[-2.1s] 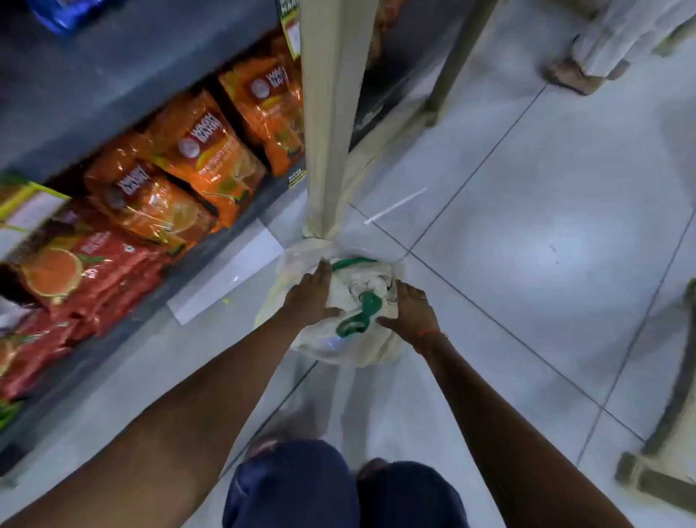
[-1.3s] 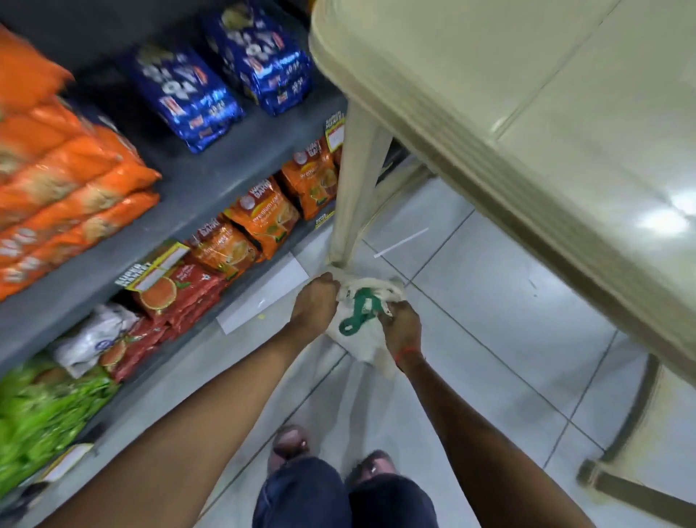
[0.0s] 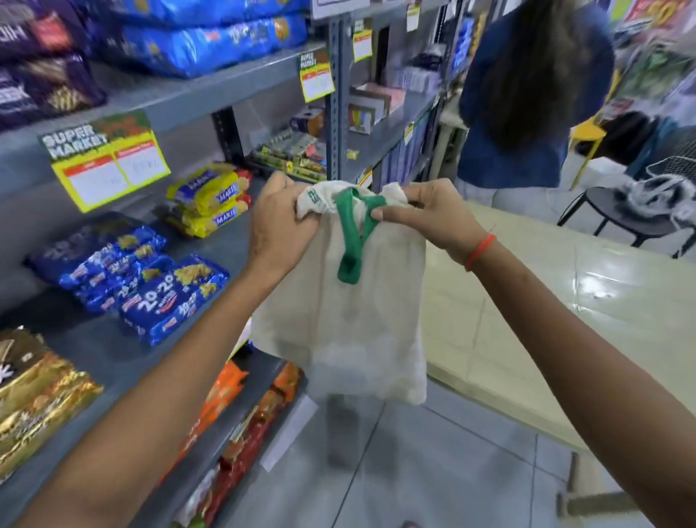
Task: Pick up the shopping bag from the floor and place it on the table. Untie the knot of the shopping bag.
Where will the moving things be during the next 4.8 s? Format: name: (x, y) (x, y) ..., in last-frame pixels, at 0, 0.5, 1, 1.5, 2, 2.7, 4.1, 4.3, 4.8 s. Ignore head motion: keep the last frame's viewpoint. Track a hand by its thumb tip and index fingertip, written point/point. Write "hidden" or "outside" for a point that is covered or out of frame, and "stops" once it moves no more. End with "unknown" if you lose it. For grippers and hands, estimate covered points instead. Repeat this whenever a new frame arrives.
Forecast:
white cloth shopping bag with green handles: (346, 299) (402, 216) (400, 263) (387, 279) stops
left hand: (313, 201)/(308, 211) (361, 159)/(364, 159) (370, 248)/(367, 237) (376, 286)/(367, 271) (379, 282)/(368, 265) (362, 233)/(358, 236) (399, 235)/(400, 230) (397, 243)/(397, 238) (377, 242)/(375, 240)
right hand: (375, 212)/(400, 229) (415, 157)/(444, 159) (411, 226)/(423, 226) (401, 268)/(402, 266) (399, 259)/(403, 264) (442, 263)/(445, 272) (415, 246)/(422, 243) (422, 242)/(423, 251) (426, 259)/(429, 260)

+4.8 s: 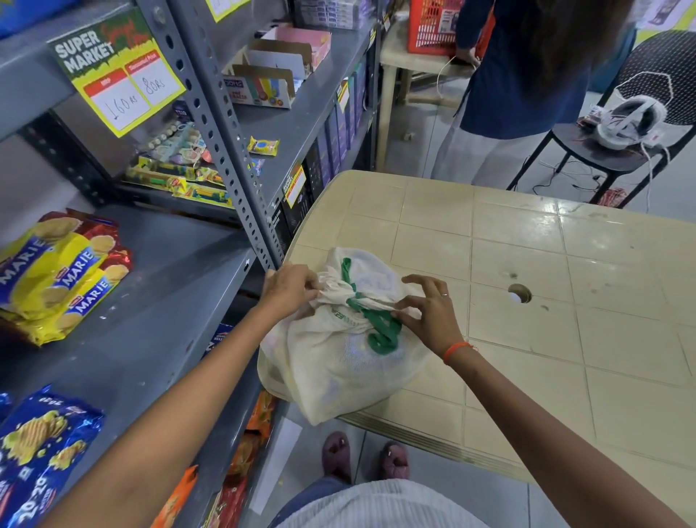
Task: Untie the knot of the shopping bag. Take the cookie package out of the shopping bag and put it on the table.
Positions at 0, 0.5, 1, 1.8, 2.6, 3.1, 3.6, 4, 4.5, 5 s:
white cloth shopping bag with green handles: (346, 340) (344, 345) (346, 342) (345, 340) (344, 345) (342, 326) (347, 294) (347, 304) (350, 298) (337, 312)
left hand: (322, 293)/(319, 288) (361, 288)/(353, 284) (355, 288)/(340, 275) (338, 265)/(340, 253) (344, 325)/(323, 341) (313, 395)/(317, 328) (320, 348)/(312, 288) (328, 315)/(326, 298) (286, 317)/(296, 278) (317, 320)/(322, 254)
right hand: (392, 311)/(396, 308) (373, 302)/(375, 301) (378, 303)/(387, 292) (384, 263)/(386, 265) (358, 334)/(380, 341) (378, 383)/(388, 309) (371, 335)/(386, 280) (335, 304)/(338, 299) (390, 358)/(406, 306) (368, 328)/(383, 274)

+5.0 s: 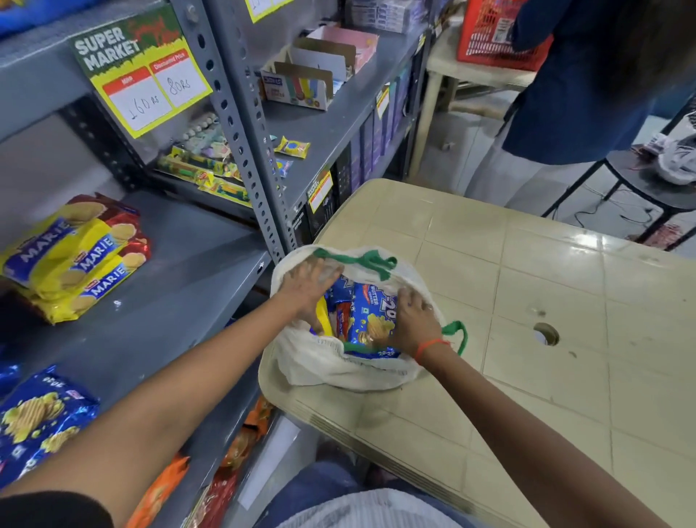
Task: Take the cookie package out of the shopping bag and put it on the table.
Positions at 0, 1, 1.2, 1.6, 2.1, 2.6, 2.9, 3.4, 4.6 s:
blue 20-20 cookie package: (373, 318) (373, 318) (376, 312) (376, 307) (397, 289) (476, 305) (504, 329) (498, 325) (498, 325)
yellow and red Marie biscuit package: (340, 321) (340, 321) (340, 321) (340, 321) (340, 321) (340, 321) (340, 321) (340, 321) (363, 329)
left hand: (323, 334)/(337, 266) (350, 305)/(336, 266) (364, 289)/(354, 271) (388, 284)/(365, 266) (401, 247)/(380, 233) (469, 286)/(462, 291) (489, 333)/(489, 321) (416, 311)/(414, 294) (373, 301)/(357, 306)
right hand: (374, 351)/(399, 295) (370, 289)/(392, 262) (377, 297)/(399, 280) (340, 336)/(406, 297) (396, 297)/(410, 292) (486, 312)/(480, 310) (513, 334)/(511, 327) (430, 319)/(430, 318) (382, 335)/(381, 334)

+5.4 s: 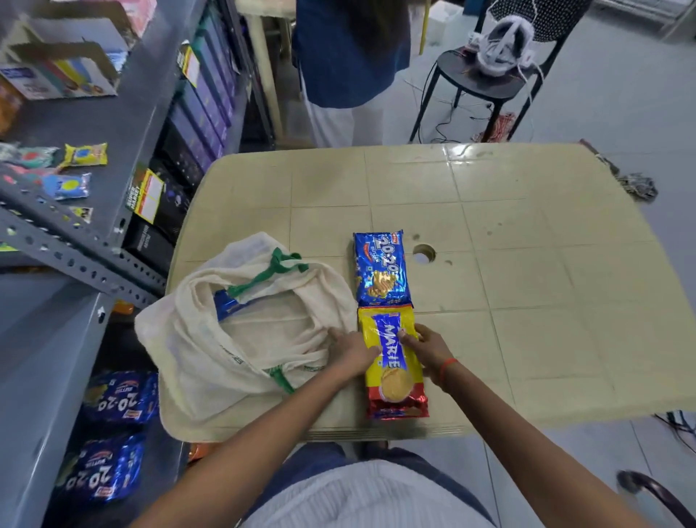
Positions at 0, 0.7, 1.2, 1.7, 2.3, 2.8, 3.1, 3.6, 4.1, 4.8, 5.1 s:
white cloth shopping bag with green handles: (248, 324) (263, 319) (257, 321) (255, 338) (221, 349) (219, 331) (219, 331) (219, 331) (243, 329) (241, 331) (230, 325)
yellow and red Marie biscuit package: hidden hidden (197, 352) (200, 331) (265, 300) (399, 261) (446, 263) stops
blue 20-20 cookie package: (226, 303) (226, 303) (226, 303) (226, 303) (226, 303) (226, 303) (226, 303) (226, 303) (226, 303) (229, 295) (208, 303)
left hand: (378, 348)/(362, 342) (211, 336)/(213, 339) (188, 387)/(160, 364) (190, 415)/(153, 360) (190, 314)/(201, 324) (392, 254)/(388, 247) (439, 260)/(436, 248) (387, 256)/(391, 250) (207, 309)/(215, 277) (212, 269)/(197, 267) (189, 282)/(184, 299)
right hand: (395, 332)/(403, 332) (243, 336)/(244, 341) (186, 376)/(205, 367) (186, 319)/(204, 329) (270, 285)/(278, 300) (412, 259)/(412, 256) (456, 263)/(459, 254) (410, 254)/(417, 246) (258, 309)/(255, 304) (230, 291)/(231, 294) (216, 294)/(215, 298)

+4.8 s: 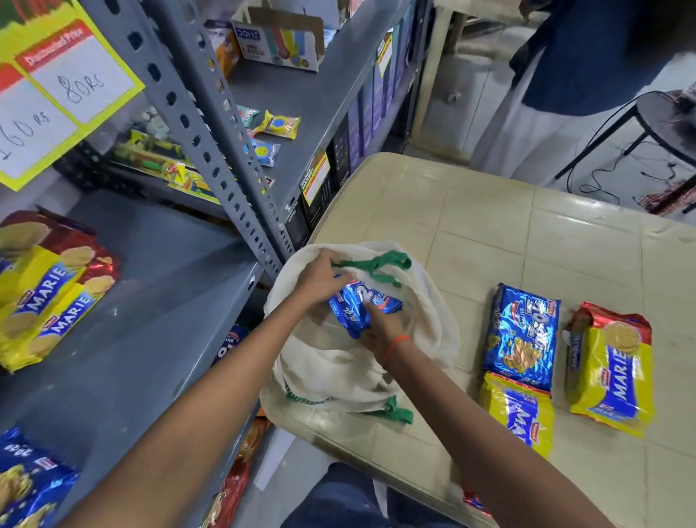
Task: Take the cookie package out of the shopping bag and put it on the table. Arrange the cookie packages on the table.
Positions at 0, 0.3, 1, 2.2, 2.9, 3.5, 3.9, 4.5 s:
white cloth shopping bag with green handles: (353, 340) (367, 347) stops
yellow and red Marie biscuit package: (513, 435) (513, 435) (513, 435) (507, 447) (620, 350) (618, 354) stops
blue 20-20 cookie package: (362, 306) (349, 313) (536, 438) (624, 506) (624, 506) (624, 506) (624, 509) (547, 468)
left hand: (354, 274)/(338, 264) (340, 286)/(327, 298) (538, 452)/(514, 418) (516, 458)/(500, 442) (624, 359)/(616, 352) (627, 366)/(613, 356) (574, 424)/(560, 428) (533, 438)/(526, 430)
right hand: (365, 302)/(364, 305) (362, 308)/(356, 309) (557, 436)/(554, 430) (535, 459)/(534, 443) (658, 375)/(655, 362) (660, 380)/(663, 360) (674, 474)/(655, 470) (557, 465)/(557, 461)

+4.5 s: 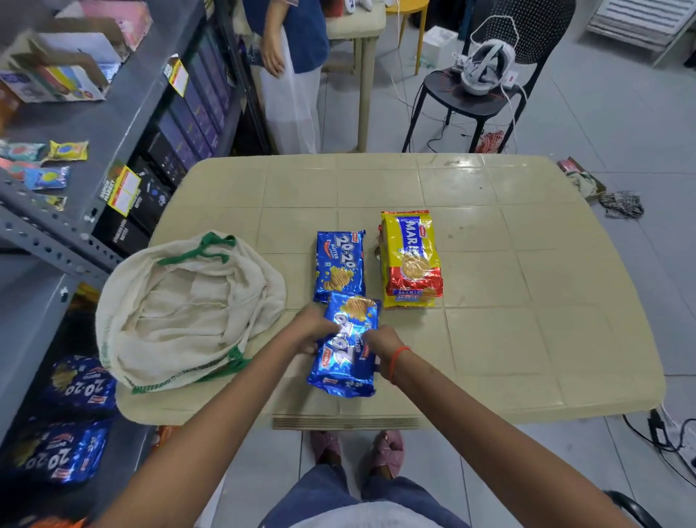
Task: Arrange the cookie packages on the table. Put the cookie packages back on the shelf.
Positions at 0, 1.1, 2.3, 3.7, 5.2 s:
blue 20-20 cookie package: (339, 265) hidden (129, 352) outside hidden
yellow and red Marie biscuit package: (408, 299) hidden hidden hidden (413, 272)
blue 20-20 cookie package: (347, 344) (335, 255) (74, 341) outside hidden
left hand: (340, 330)/(338, 328) (308, 247)/(297, 272) (22, 383)/(63, 383) outside (427, 206)/(391, 203)
right hand: (367, 344)/(360, 339) (339, 224)/(350, 209) (46, 291)/(116, 297) outside (422, 254)/(426, 285)

